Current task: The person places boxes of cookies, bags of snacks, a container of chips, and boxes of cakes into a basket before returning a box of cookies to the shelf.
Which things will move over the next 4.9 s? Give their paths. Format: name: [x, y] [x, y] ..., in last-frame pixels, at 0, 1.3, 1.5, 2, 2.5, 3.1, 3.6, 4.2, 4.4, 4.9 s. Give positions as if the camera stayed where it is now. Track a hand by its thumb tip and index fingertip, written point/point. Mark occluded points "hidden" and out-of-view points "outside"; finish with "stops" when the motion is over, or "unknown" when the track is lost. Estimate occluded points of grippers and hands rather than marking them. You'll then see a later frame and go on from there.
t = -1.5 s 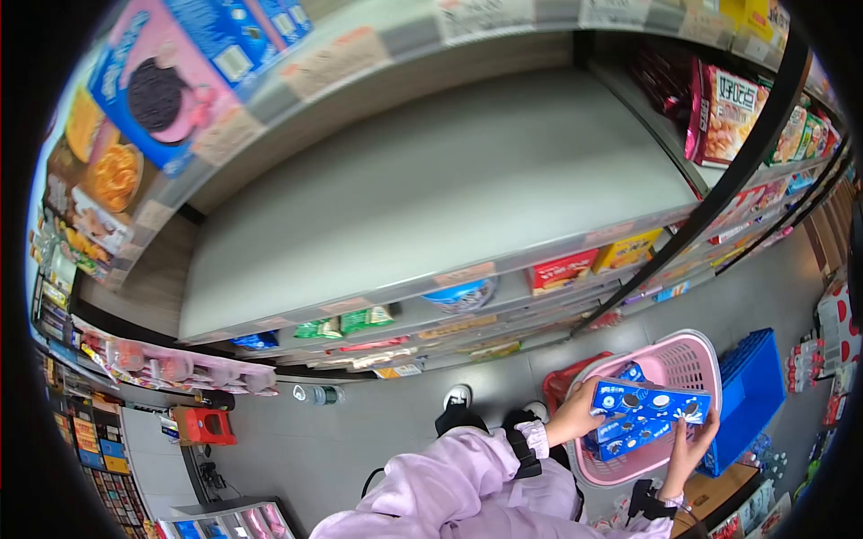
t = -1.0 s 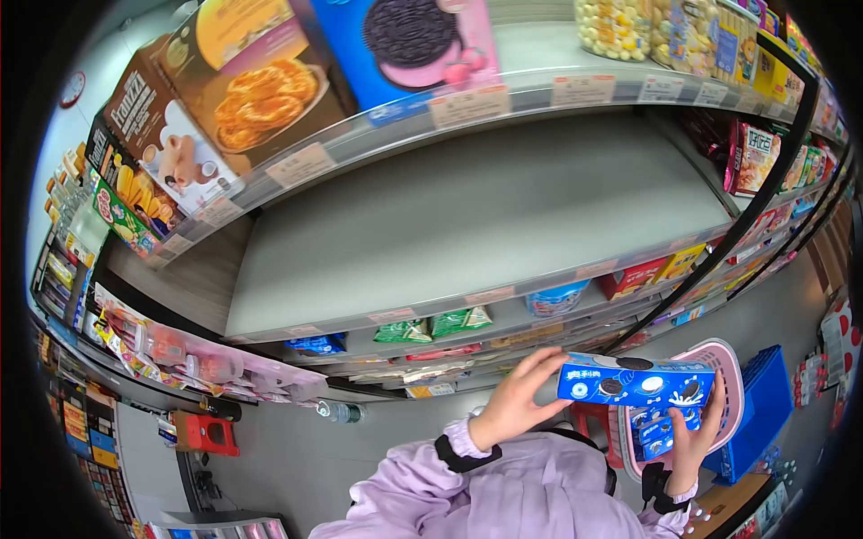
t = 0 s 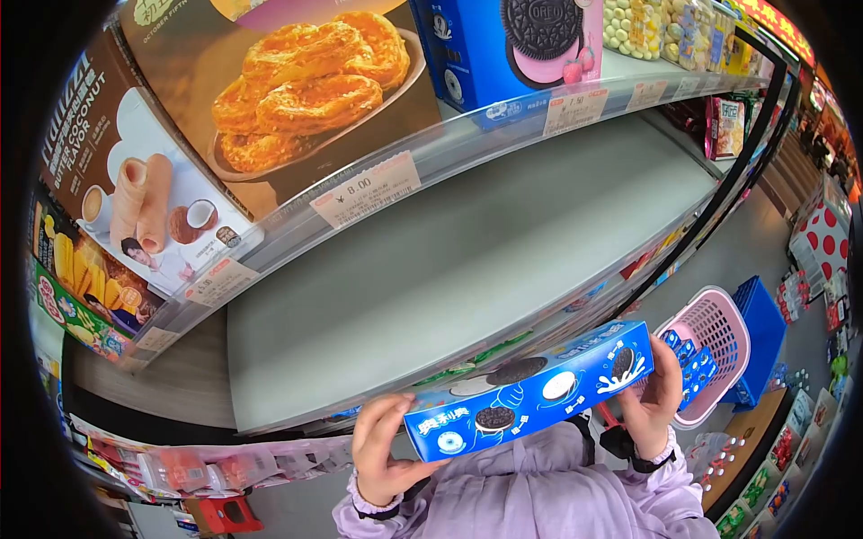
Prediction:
long blue Oreo box: [531, 392] [665, 363] [687, 356] [681, 341] [678, 335] [671, 337] [672, 349] hidden hidden hidden
left hand: [454, 450]/[406, 401] [620, 403]/[601, 377] [663, 384]/[647, 365] [679, 363]/[670, 346] [676, 360]/[658, 341] [671, 372]/[669, 362] [494, 417]/[491, 399] [346, 427]/[303, 413] [337, 405]/[310, 394] [314, 392]/[311, 385]
right hand: [613, 387]/[649, 339] [682, 367]/[677, 362] [701, 357]/[695, 354] [690, 346]/[684, 351] [677, 340]/[671, 341] [663, 357]/[662, 355] [618, 384]/[612, 371] [369, 427]/[362, 385] [350, 423]/[348, 391] [346, 418]/[351, 391]

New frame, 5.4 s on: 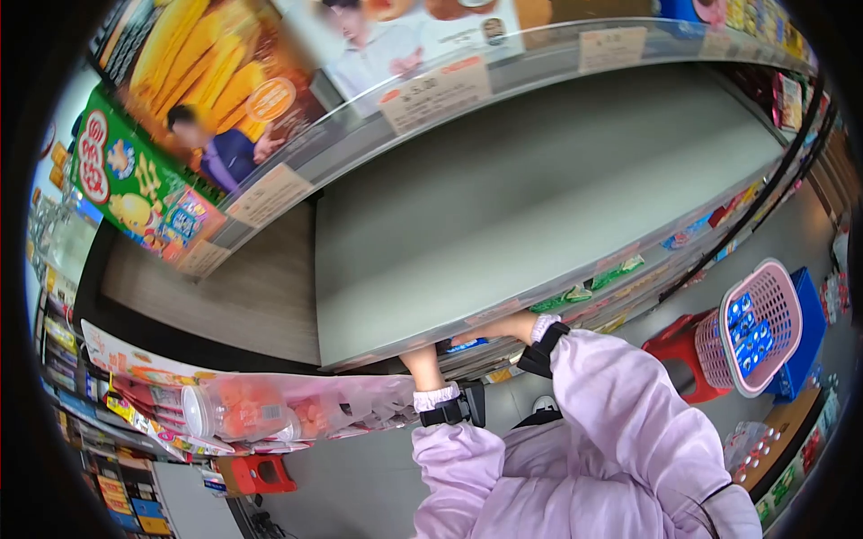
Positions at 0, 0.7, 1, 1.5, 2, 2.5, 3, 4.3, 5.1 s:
pair of small blue cookie packets: [462, 346] [459, 341] [462, 341] [461, 339] [547, 354] [697, 334] [786, 259] [751, 135] [753, 132]
left hand: [420, 316]/[413, 311] [414, 315]/[404, 310] [428, 321]/[410, 311] [455, 329]/[418, 318] [537, 381]/[501, 343] [692, 336]/[681, 312] [798, 268]/[778, 239] [762, 145]/[735, 129] [769, 145]/[744, 118]
right hand: [454, 346]/[449, 321] [457, 346]/[459, 316] [453, 343]/[457, 304] [473, 325]/[477, 294] [574, 355]/[569, 322] [726, 326]/[716, 302] [806, 250]/[792, 223] [774, 146]/[769, 128] [777, 136]/[770, 133]

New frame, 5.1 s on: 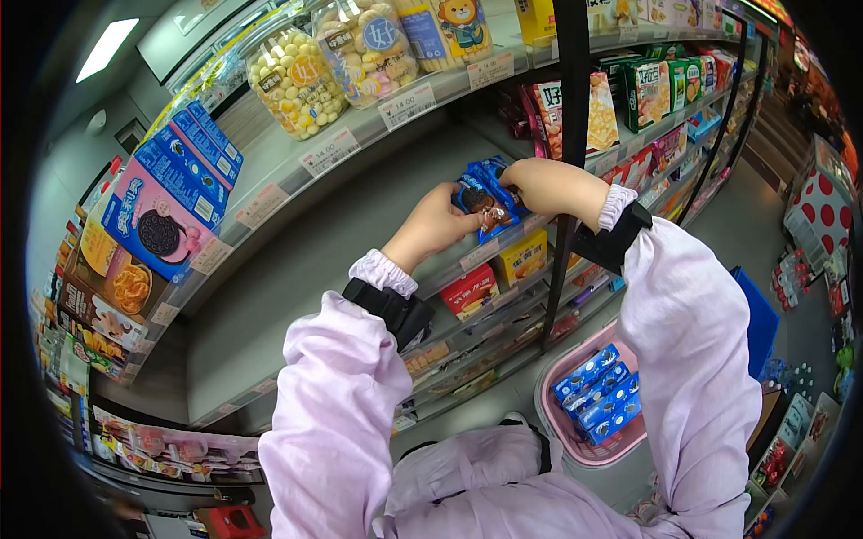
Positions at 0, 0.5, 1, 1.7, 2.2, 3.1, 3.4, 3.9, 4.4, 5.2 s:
small blue cookie packet: hidden hidden hidden hidden [259, 416] [302, 433] [347, 370] [432, 214] [456, 216] [436, 236]
left hand: [484, 220]/[458, 190] [439, 301]/[426, 244] [325, 431]/[325, 406] [255, 411]/[249, 402] [250, 431]/[257, 423] [295, 452]/[284, 414] [320, 391]/[318, 345] [430, 221]/[430, 205] [450, 216]/[429, 201] [403, 246]/[435, 213]
right hand: [519, 193]/[511, 191] [500, 315]/[481, 285] [374, 450]/[364, 434] [248, 397]/[253, 385] [253, 428]/[262, 416] [302, 465]/[294, 417] [353, 428]/[340, 378] [448, 245]/[440, 211] [471, 244]/[466, 217] [477, 233]/[469, 211]

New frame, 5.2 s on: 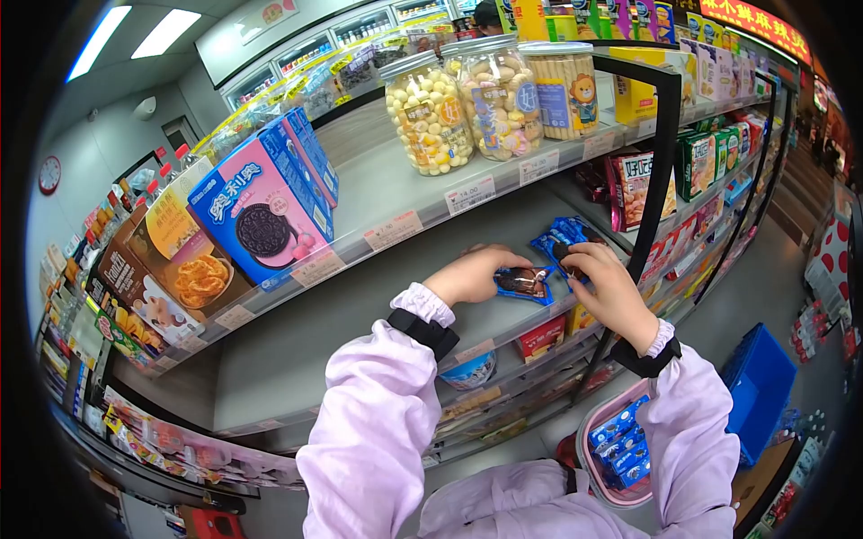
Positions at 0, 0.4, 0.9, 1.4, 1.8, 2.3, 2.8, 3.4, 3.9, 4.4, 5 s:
small blue cookie packet: [523, 283] [528, 281] [532, 274] [502, 285] [527, 283] [541, 274] [552, 269] stops
left hand: [498, 288]/[530, 261] [498, 282]/[523, 260] [503, 269]/[531, 246] [495, 276]/[515, 247] [515, 267]/[534, 254] [534, 280]/[542, 242] [552, 292]/[548, 250] [523, 405]/[536, 365] [423, 461]/[422, 439] [343, 465]/[342, 451] [354, 472]/[356, 460]
right hand: [575, 282]/[570, 263] [584, 262]/[579, 243] [562, 277]/[561, 250] [526, 316]/[529, 263] [572, 283]/[562, 265] [610, 280]/[599, 257] [606, 294]/[589, 260] [606, 344]/[593, 319] [492, 443]/[478, 429] [397, 452]/[388, 437] [401, 481]/[398, 469]

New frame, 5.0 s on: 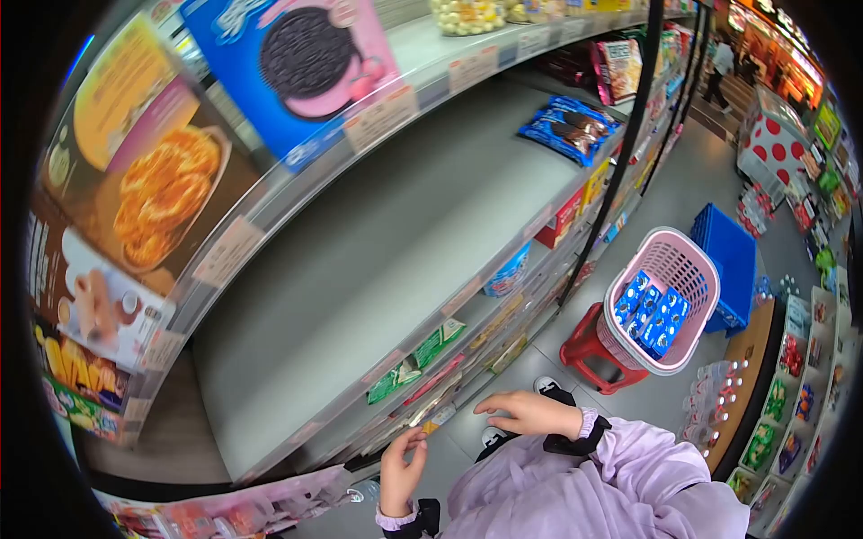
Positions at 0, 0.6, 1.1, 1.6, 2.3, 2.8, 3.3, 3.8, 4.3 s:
green snack bag: [392, 383] [392, 383] [402, 375] [392, 386] [397, 455] [386, 471] [360, 515] [271, 491] [223, 402]
left hand: [425, 445]/[419, 429] [376, 383]/[363, 373] [377, 371]/[369, 362] [376, 370]/[367, 362] [421, 504]/[397, 474] [413, 524]/[393, 494] outside/[371, 534] outside/[286, 530] [226, 440]/[205, 421]
right hand: [492, 423]/[478, 412] [458, 363]/[445, 329] [419, 349]/[418, 334] [390, 379]/[391, 358] [460, 510]/[431, 467] [459, 535]/[426, 492] outside/[388, 524] outside/[308, 521] [257, 441]/[233, 408]

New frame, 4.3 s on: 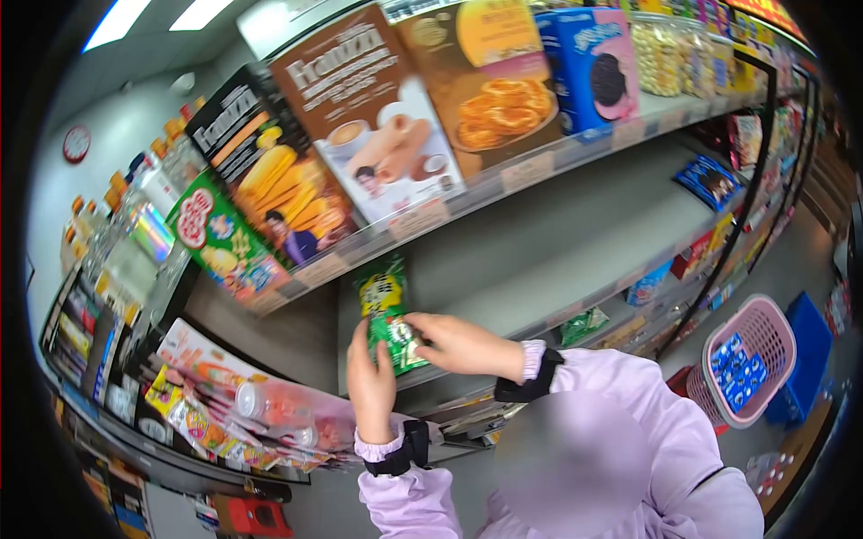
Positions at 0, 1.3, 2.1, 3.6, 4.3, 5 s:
green snack bag: [584, 325] [576, 339] [579, 349] [435, 300] stops
left hand: [380, 344]/[365, 321] [567, 353]/[554, 330] [568, 437]/[561, 390] [634, 320]/[621, 295] [654, 307]/[638, 283] [640, 281]/[623, 275]
right hand: [418, 351]/[407, 316] [591, 342]/[593, 322] [614, 431]/[612, 373] [677, 298]/[677, 275] [678, 297]/[677, 257] [663, 269]/[660, 253]

